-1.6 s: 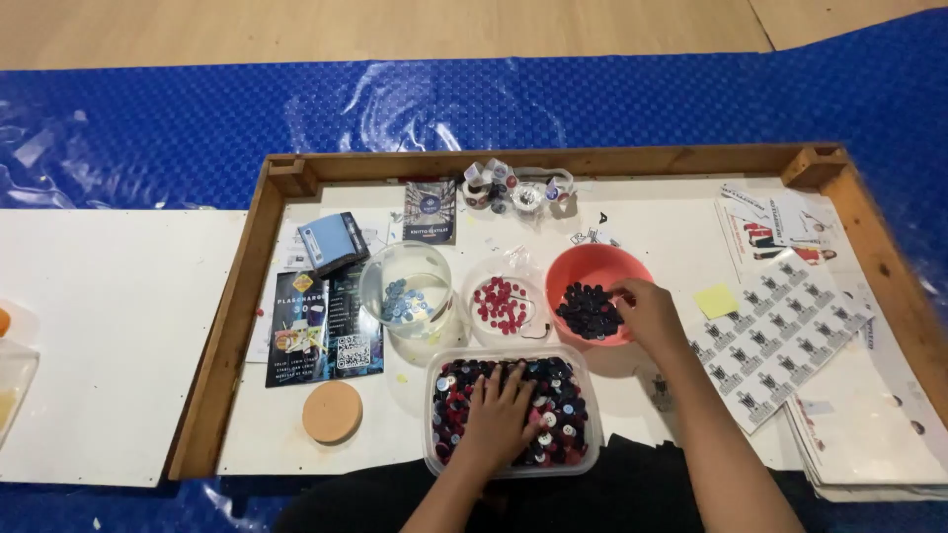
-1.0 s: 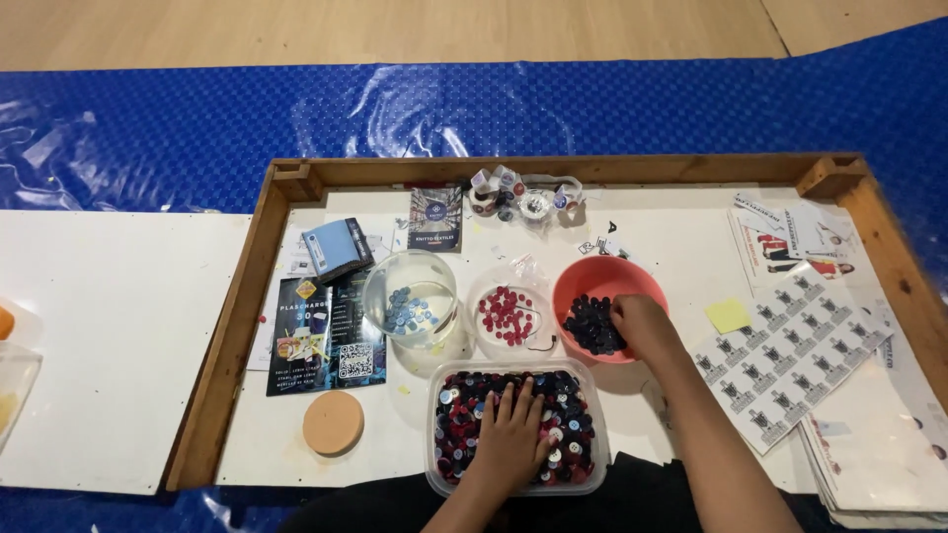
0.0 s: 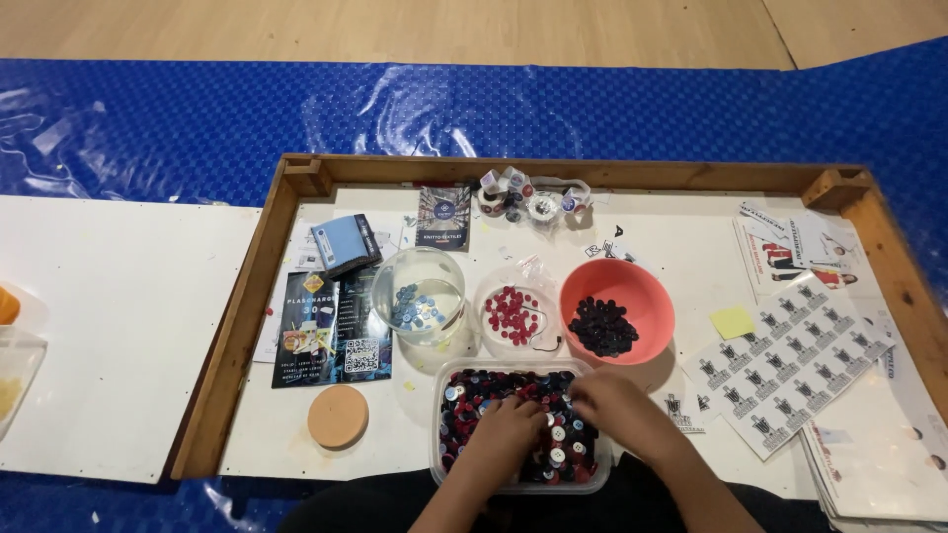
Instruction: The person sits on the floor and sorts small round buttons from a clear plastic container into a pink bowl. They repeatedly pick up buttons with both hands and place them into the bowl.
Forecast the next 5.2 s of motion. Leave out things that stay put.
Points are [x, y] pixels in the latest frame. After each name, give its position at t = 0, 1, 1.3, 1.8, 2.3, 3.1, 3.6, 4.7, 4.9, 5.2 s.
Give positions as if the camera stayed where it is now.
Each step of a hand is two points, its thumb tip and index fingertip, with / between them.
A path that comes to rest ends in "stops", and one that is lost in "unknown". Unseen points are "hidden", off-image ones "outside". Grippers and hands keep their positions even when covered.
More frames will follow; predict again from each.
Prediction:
small dark button: hidden hidden hidden hidden hidden [536, 386] [600, 335] hidden hidden hidden
left hand: [531, 440]/[545, 421] [530, 416]/[525, 419] [548, 437]/[535, 436] [506, 404]/[507, 399] [530, 412]/[522, 410] [525, 399]/[513, 410] [535, 410]/[538, 396] [558, 439]/[543, 418] [559, 440]/[563, 424] [548, 423]/[560, 413]
right hand: [572, 408]/[567, 407] [548, 387]/[546, 391] [540, 338]/[531, 321] [549, 399]/[545, 401] [545, 397]/[545, 400] [537, 389]/[536, 390] [600, 337]/[598, 330] [540, 372]/[542, 378] [526, 352]/[526, 358] [544, 333]/[538, 319]

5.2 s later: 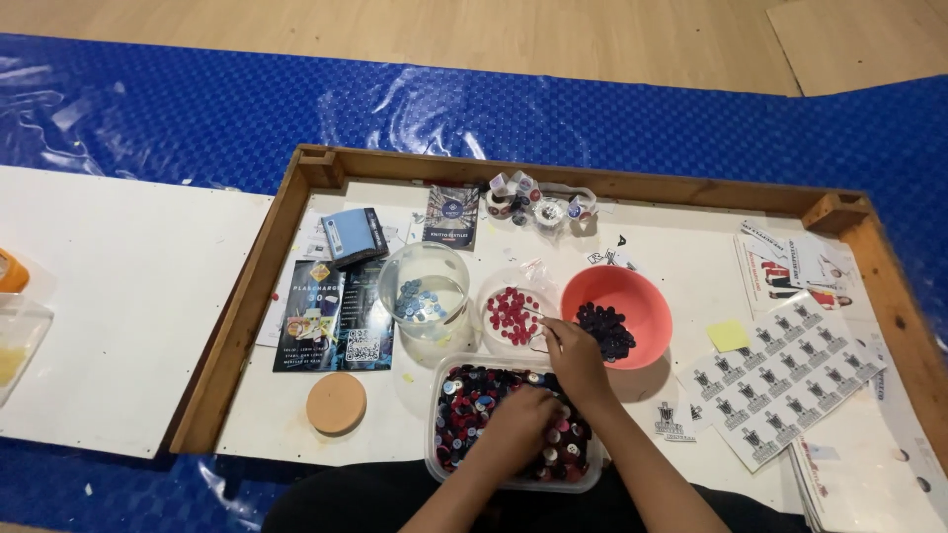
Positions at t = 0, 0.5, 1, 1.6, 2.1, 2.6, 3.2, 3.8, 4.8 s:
left hand: [545, 419]/[558, 410] [523, 369]/[526, 359] [530, 363]/[531, 358] [508, 335]/[510, 334] [494, 349]/[501, 341] [498, 419]/[493, 393] [480, 409]/[487, 405] [483, 432]/[491, 406] [512, 395]/[508, 402]
right hand: [546, 332]/[541, 318] [559, 360]/[552, 354] [558, 365]/[553, 361] [537, 425]/[528, 402] [531, 473]/[519, 418] [552, 424]/[542, 417] [528, 412]/[525, 404] [548, 399]/[536, 392] [529, 389]/[522, 392]

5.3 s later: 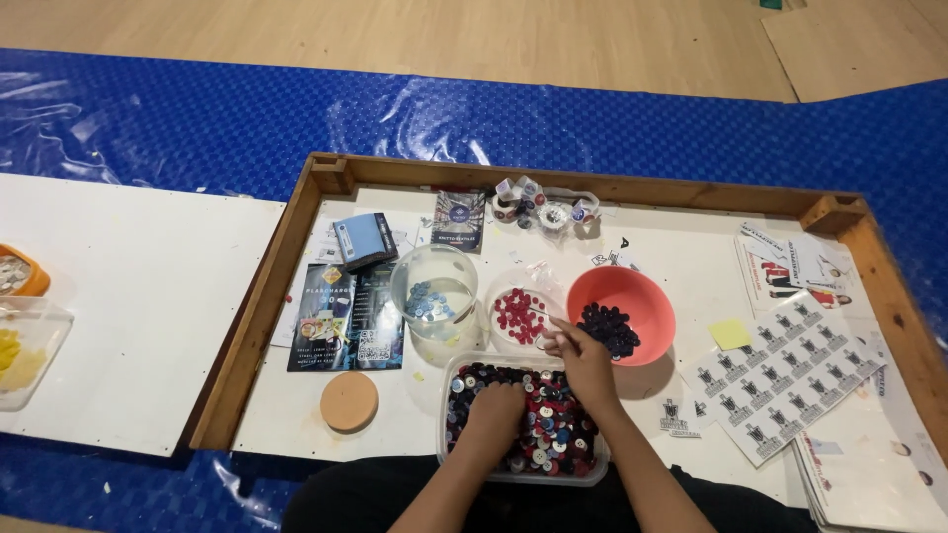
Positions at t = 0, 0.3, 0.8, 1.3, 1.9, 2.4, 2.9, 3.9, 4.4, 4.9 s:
small red button: hidden [524, 374] [548, 338] hidden hidden hidden hidden hidden hidden hidden
small dark button: hidden hidden hidden hidden hidden hidden hidden [539, 372] [609, 333] hidden
left hand: [508, 417]/[515, 405] [521, 380]/[521, 384] [504, 395]/[511, 396] [523, 391]/[527, 390] [521, 342]/[518, 336] [507, 381]/[509, 378] [505, 397]/[511, 388] [497, 414]/[500, 407] [507, 393]/[504, 394] [510, 393]/[509, 396]
right hand: [557, 338]/[550, 317] [524, 378]/[519, 367] [548, 340]/[538, 332] [551, 359]/[541, 349] [546, 411]/[546, 406] [533, 403]/[536, 392] [530, 402]/[531, 392] [540, 376]/[535, 371] [609, 346]/[606, 336] [542, 379]/[536, 372]

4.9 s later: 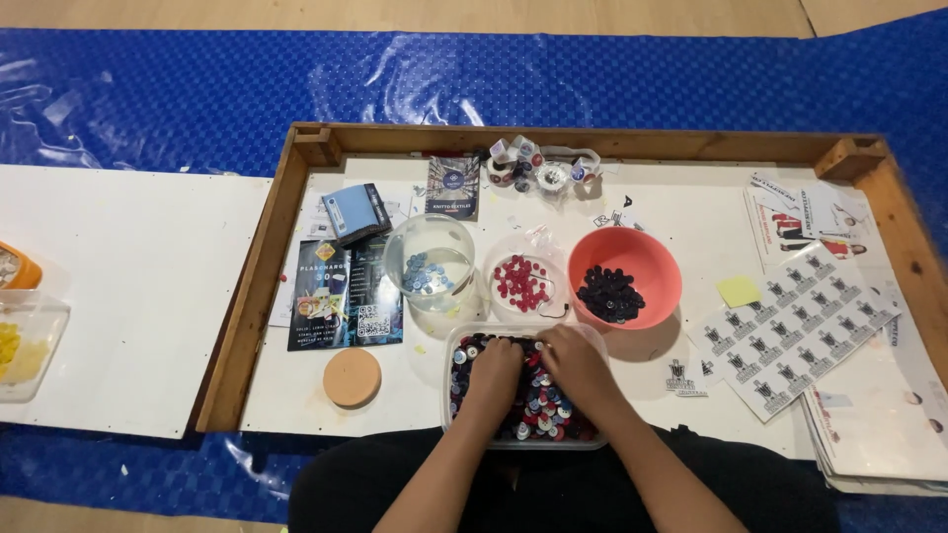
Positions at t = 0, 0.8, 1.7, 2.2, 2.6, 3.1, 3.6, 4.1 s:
small dark button: hidden hidden [536, 344] [573, 314] [618, 292] hidden hidden hidden
left hand: [512, 363]/[510, 366] [517, 355]/[522, 331] [523, 348]/[525, 343] [523, 354]/[526, 346] [527, 360]/[536, 355] [525, 353]/[529, 310] [518, 372]/[523, 365] [501, 366]/[506, 361]
right hand: [543, 348]/[537, 341] [541, 344]/[537, 334] [537, 352]/[532, 333] [570, 330]/[568, 320] [617, 300]/[617, 295] [561, 327]/[558, 320] [544, 347]/[544, 341] [527, 369]/[528, 365]

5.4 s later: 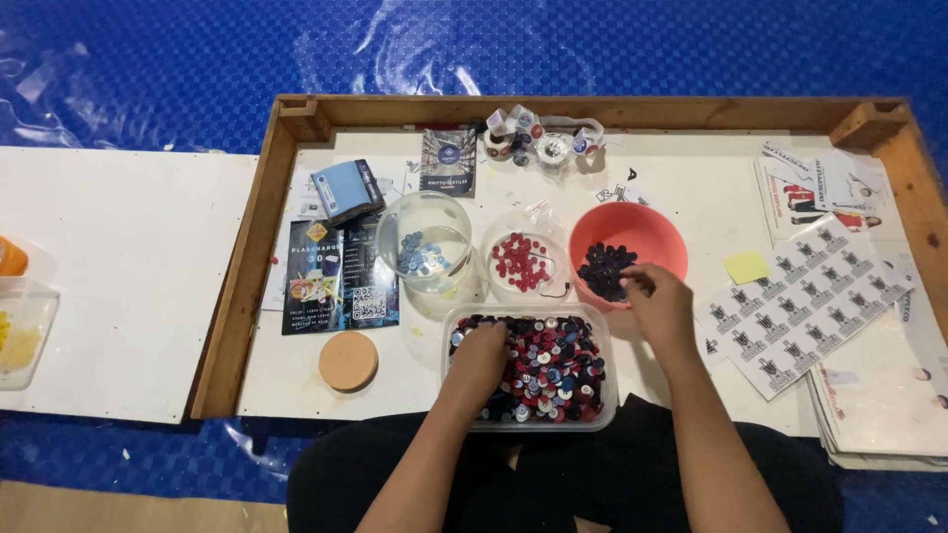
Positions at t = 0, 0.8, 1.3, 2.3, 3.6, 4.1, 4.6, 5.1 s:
left hand: [501, 349]/[501, 343] [522, 339]/[518, 328] [493, 359]/[491, 340] [503, 353]/[505, 339] [510, 363]/[518, 349] [513, 363]/[515, 346] [495, 357]/[503, 344] [489, 362]/[499, 350]
right hand: [624, 287]/[622, 277] [598, 294]/[595, 287] [533, 336]/[531, 328] [526, 358]/[522, 342] [647, 275]/[649, 267] [558, 360]/[554, 342] [555, 346]/[549, 332] [565, 322]/[559, 314]

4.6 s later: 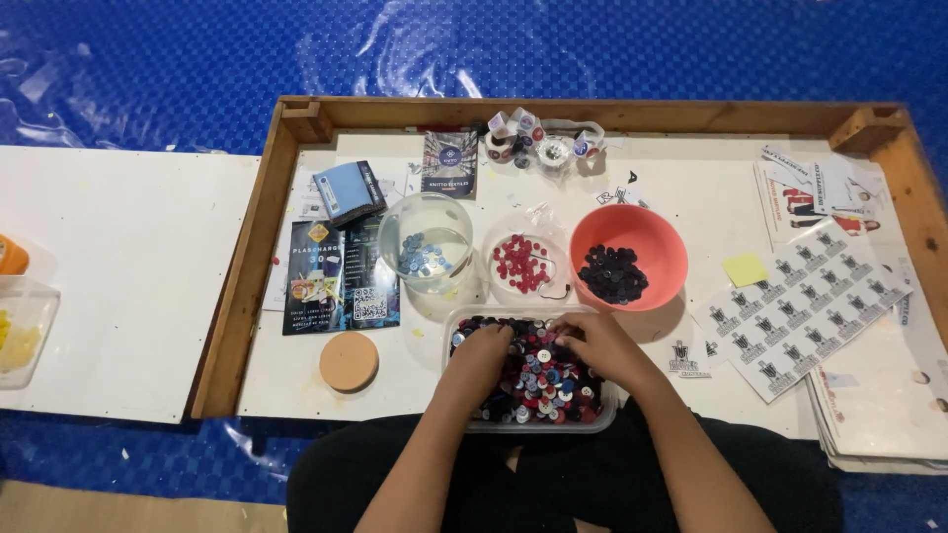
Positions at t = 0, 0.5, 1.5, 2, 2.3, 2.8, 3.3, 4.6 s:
left hand: [495, 357]/[504, 345] [490, 362]/[500, 350] [502, 366]/[505, 353] [503, 365]/[501, 348] [505, 372]/[505, 349] [514, 381]/[500, 347] [510, 378]/[497, 343] [483, 353]/[488, 342]
right hand: [556, 346]/[550, 332] [566, 322]/[560, 315] [545, 372]/[533, 349] [537, 356]/[534, 343] [529, 371]/[527, 357] [537, 351]/[531, 340] [546, 337]/[541, 327] [537, 337]/[527, 338]

